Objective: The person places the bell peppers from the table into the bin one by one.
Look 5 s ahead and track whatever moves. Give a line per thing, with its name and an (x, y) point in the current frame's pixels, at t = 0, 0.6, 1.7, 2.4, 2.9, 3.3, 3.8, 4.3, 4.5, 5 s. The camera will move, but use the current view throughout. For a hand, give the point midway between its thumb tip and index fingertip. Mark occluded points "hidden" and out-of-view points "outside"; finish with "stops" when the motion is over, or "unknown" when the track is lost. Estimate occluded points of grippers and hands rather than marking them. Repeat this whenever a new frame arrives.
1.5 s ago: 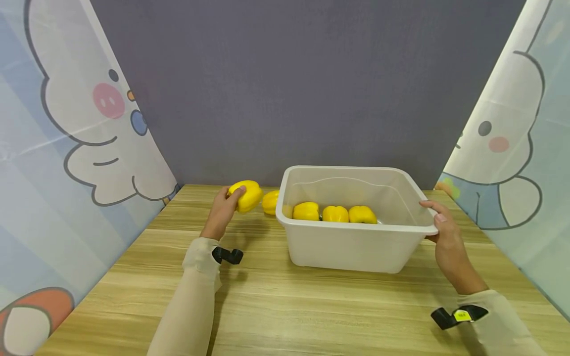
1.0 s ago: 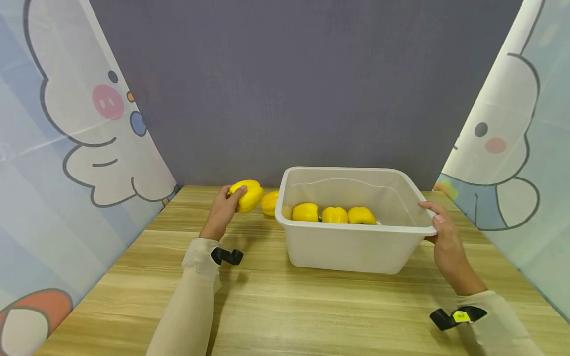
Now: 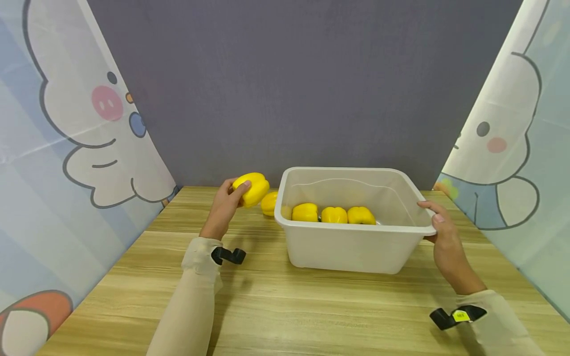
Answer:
yellow bell pepper: (251, 189) (256, 186) (268, 175) (276, 173) (284, 171) (290, 168) (305, 174) (314, 185) (317, 188) (327, 185)
left hand: (243, 182) (248, 179) (260, 168) (269, 165) (278, 162) (285, 158) (303, 165) (319, 178) (323, 180) (333, 178)

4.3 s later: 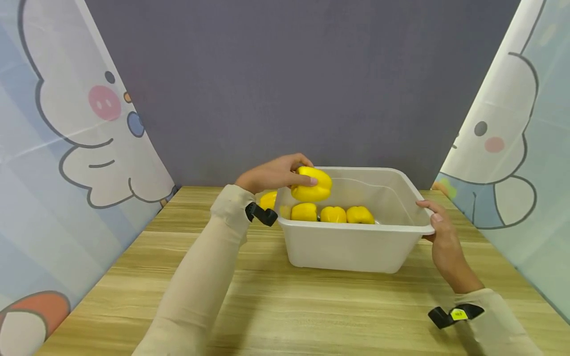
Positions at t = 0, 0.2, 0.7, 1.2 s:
yellow bell pepper: (312, 184) (315, 187) (324, 184) (338, 181)
left hand: (316, 177) (320, 179) (330, 177) (345, 174)

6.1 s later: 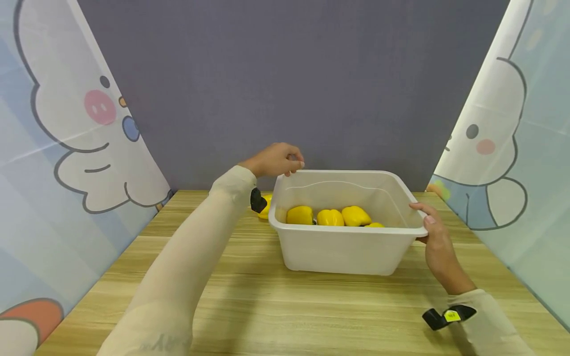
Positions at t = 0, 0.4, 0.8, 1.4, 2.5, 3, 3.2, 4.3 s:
left hand: (303, 165) (290, 166) (276, 172) (267, 189) (271, 200) stops

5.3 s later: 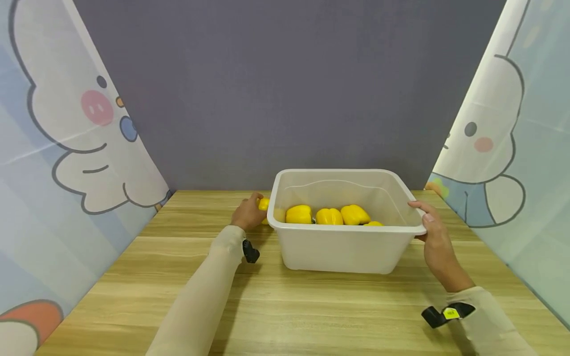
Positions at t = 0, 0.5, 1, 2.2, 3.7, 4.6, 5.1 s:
left hand: (263, 206) (263, 207) (261, 206) (258, 203) (259, 202) (253, 193) (253, 188)

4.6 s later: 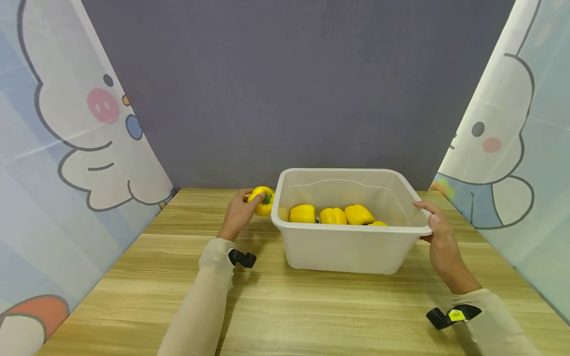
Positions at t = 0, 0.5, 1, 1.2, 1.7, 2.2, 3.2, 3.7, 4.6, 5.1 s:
yellow bell pepper: (262, 201) (263, 197) (264, 194) (263, 194) (260, 190) (260, 185) (268, 183) (275, 184) (289, 189) (293, 189)
left hand: (257, 192) (257, 187) (258, 185) (258, 184) (254, 180) (253, 174) (262, 171) (271, 172) (285, 176) (289, 177)

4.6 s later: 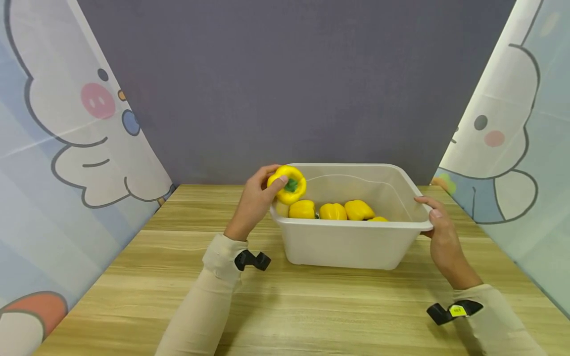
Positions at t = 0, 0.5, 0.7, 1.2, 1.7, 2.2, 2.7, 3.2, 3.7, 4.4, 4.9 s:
yellow bell pepper: (288, 185) (292, 185) (293, 186) (295, 185) (295, 186) (297, 186) (303, 189) (301, 192) (299, 195) (304, 196) (305, 197)
left hand: (284, 172) (288, 172) (289, 172) (292, 172) (296, 174) (299, 174) (308, 177) (307, 181) (306, 185) (314, 187) (317, 188)

